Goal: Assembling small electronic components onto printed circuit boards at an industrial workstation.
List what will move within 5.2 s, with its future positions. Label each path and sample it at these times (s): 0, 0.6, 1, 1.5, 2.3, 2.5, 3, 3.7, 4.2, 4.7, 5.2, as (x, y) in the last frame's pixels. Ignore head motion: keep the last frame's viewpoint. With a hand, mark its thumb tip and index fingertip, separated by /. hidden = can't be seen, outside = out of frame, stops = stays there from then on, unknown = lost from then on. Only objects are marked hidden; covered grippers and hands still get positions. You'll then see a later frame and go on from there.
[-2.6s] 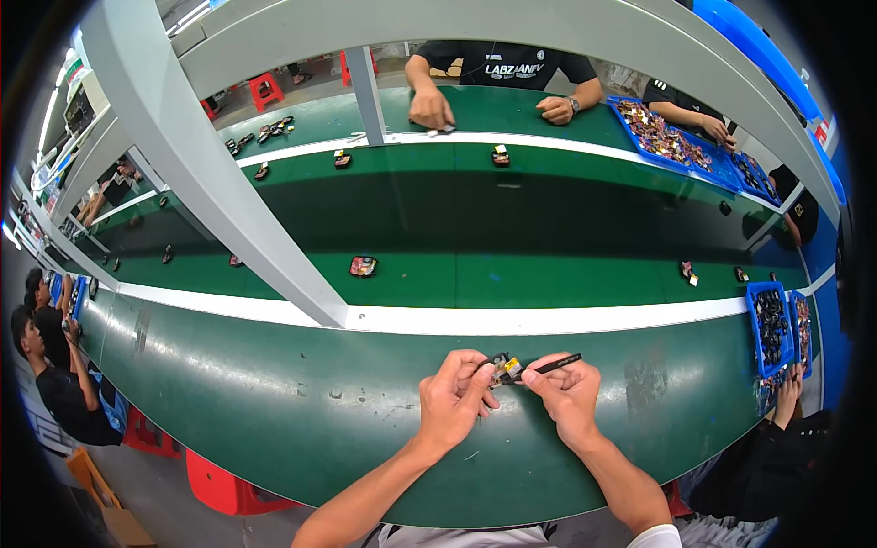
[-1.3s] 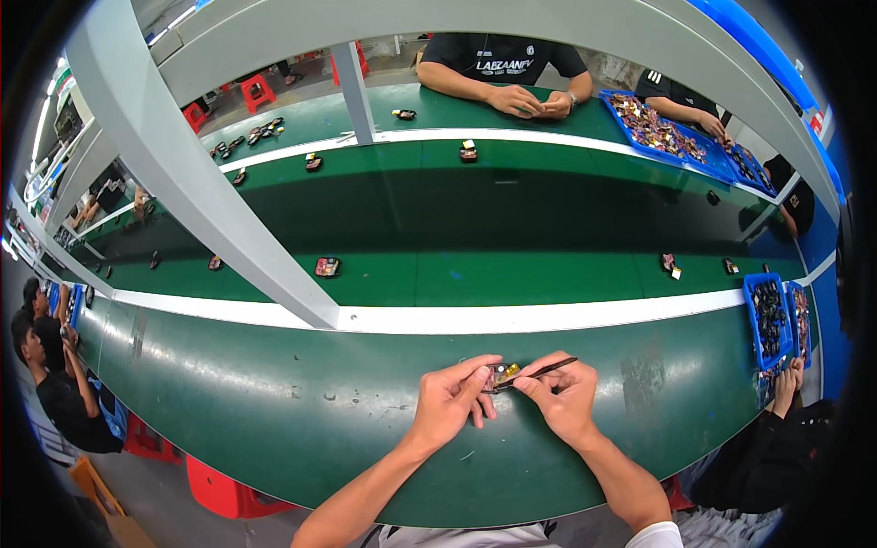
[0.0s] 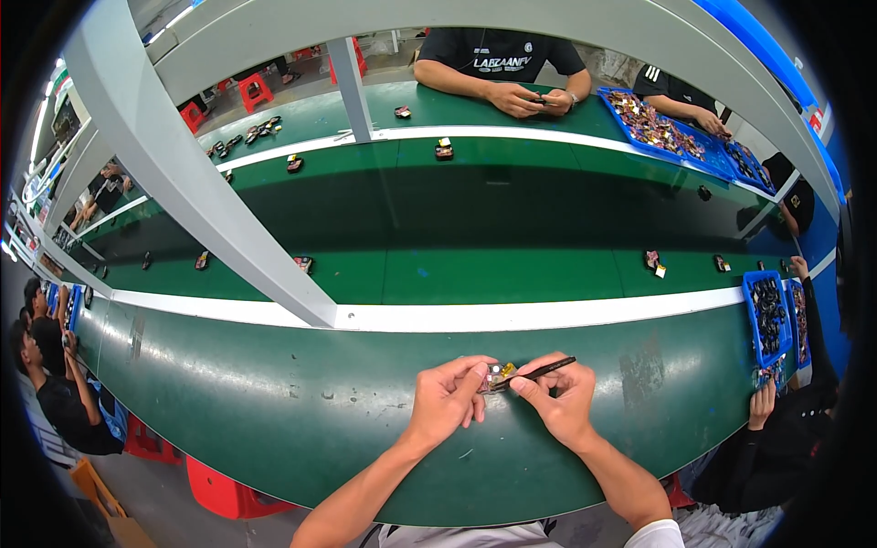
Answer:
black tweezers: (539, 371) (539, 376) (538, 379) (537, 386) (537, 391) (536, 393) (532, 395) (522, 398) (546, 348) (534, 353) (543, 340)
small circuit board module with yellow battery: (497, 375) (495, 372) (496, 374) (495, 375) (492, 375) (493, 374) (490, 378) (483, 374) (447, 268) (399, 241) (399, 241)
left hand: (482, 367)/(495, 364) (476, 361)/(491, 360) (477, 363)/(492, 362) (481, 369)/(493, 360) (487, 373)/(494, 358) (489, 372)/(493, 359) (484, 373)/(487, 364) (477, 370)/(482, 362) (450, 266)/(453, 267) (541, 233)/(539, 225) (547, 258)/(539, 256)
right hand: (514, 379)/(521, 372) (514, 381)/(521, 374) (514, 384)/(520, 380) (512, 389)/(519, 384) (514, 390)/(517, 391) (512, 389)/(516, 393) (509, 392)/(512, 393) (502, 391)/(503, 393) (531, 349)/(539, 343) (521, 352)/(529, 349) (527, 345)/(536, 338)

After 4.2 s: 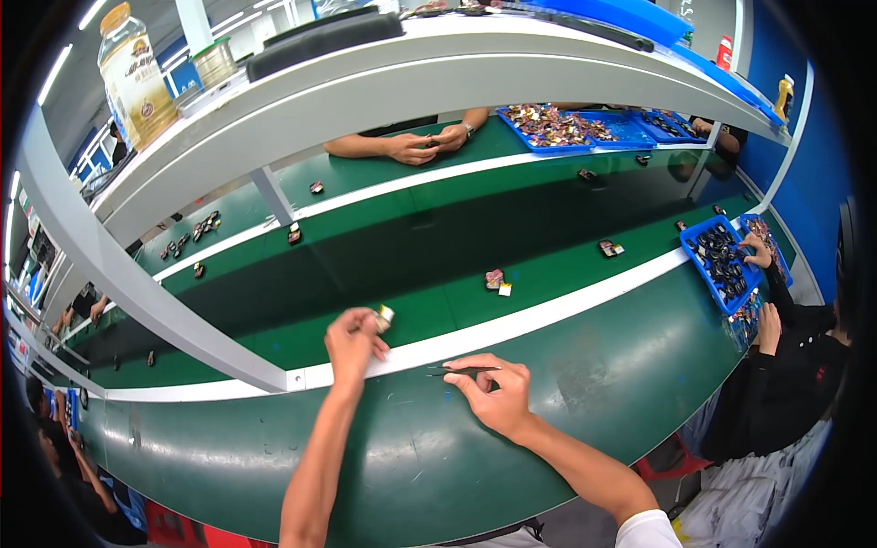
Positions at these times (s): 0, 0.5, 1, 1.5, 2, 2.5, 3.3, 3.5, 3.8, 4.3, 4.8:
black tweezers: (466, 370) (458, 377) (468, 364) (469, 374) (470, 379) (470, 377) (474, 379) (475, 385) (478, 383) (475, 389) (471, 396)
small circuit board module with yellow battery: (380, 319) (335, 305) stops
small circuit board module with yellow battery: (496, 281) (496, 281) (476, 289) (397, 391) (386, 391) (388, 392) (396, 392) stops
left hand: (375, 318)/(380, 318) (453, 266)/(451, 259) (465, 287)/(458, 288) (409, 379)/(408, 377) (413, 385)/(410, 382) (418, 388)/(415, 384) (418, 390)/(426, 378) stops
right hand: (452, 374)/(457, 367) (447, 379)/(453, 375) (454, 371)/(461, 363) (453, 386)/(459, 375) (452, 389)/(459, 381) (451, 389)/(457, 380) (453, 392)/(458, 384) (454, 396)/(460, 388) (455, 394)/(463, 386) (451, 398)/(457, 390) (447, 401)/(453, 394)

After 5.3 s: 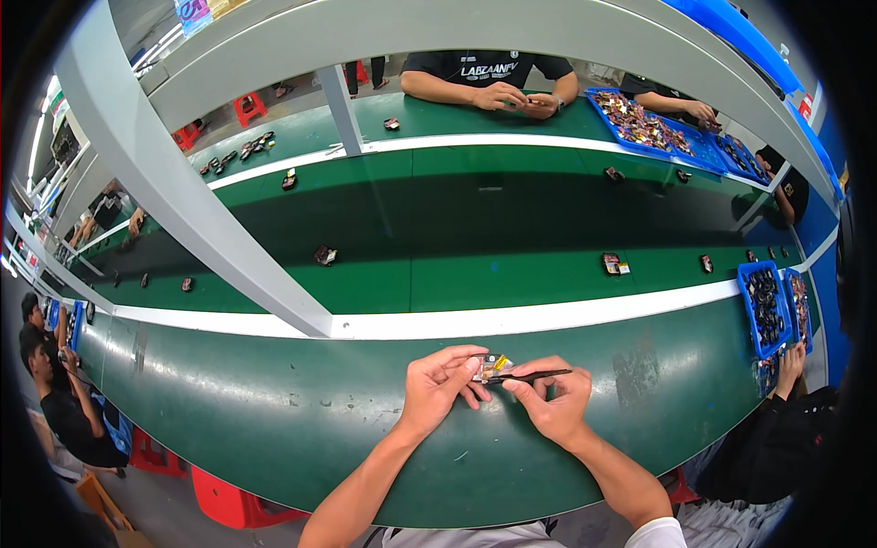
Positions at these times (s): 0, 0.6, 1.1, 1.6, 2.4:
black tweezers: (534, 375) (528, 390) (522, 398) (541, 354) (529, 359)
small circuit board module with yellow battery: (491, 369) (490, 369) (491, 368) (461, 298) (421, 272)
left hand: (476, 362)/(486, 350) (482, 368)/(488, 350) (482, 365)/(486, 354) (448, 294)/(448, 291) (565, 263)/(560, 251)
right hand: (508, 380)/(516, 371) (506, 386)/(511, 386) (503, 389)/(500, 393) (524, 353)/(532, 350) (514, 358)/(526, 353)

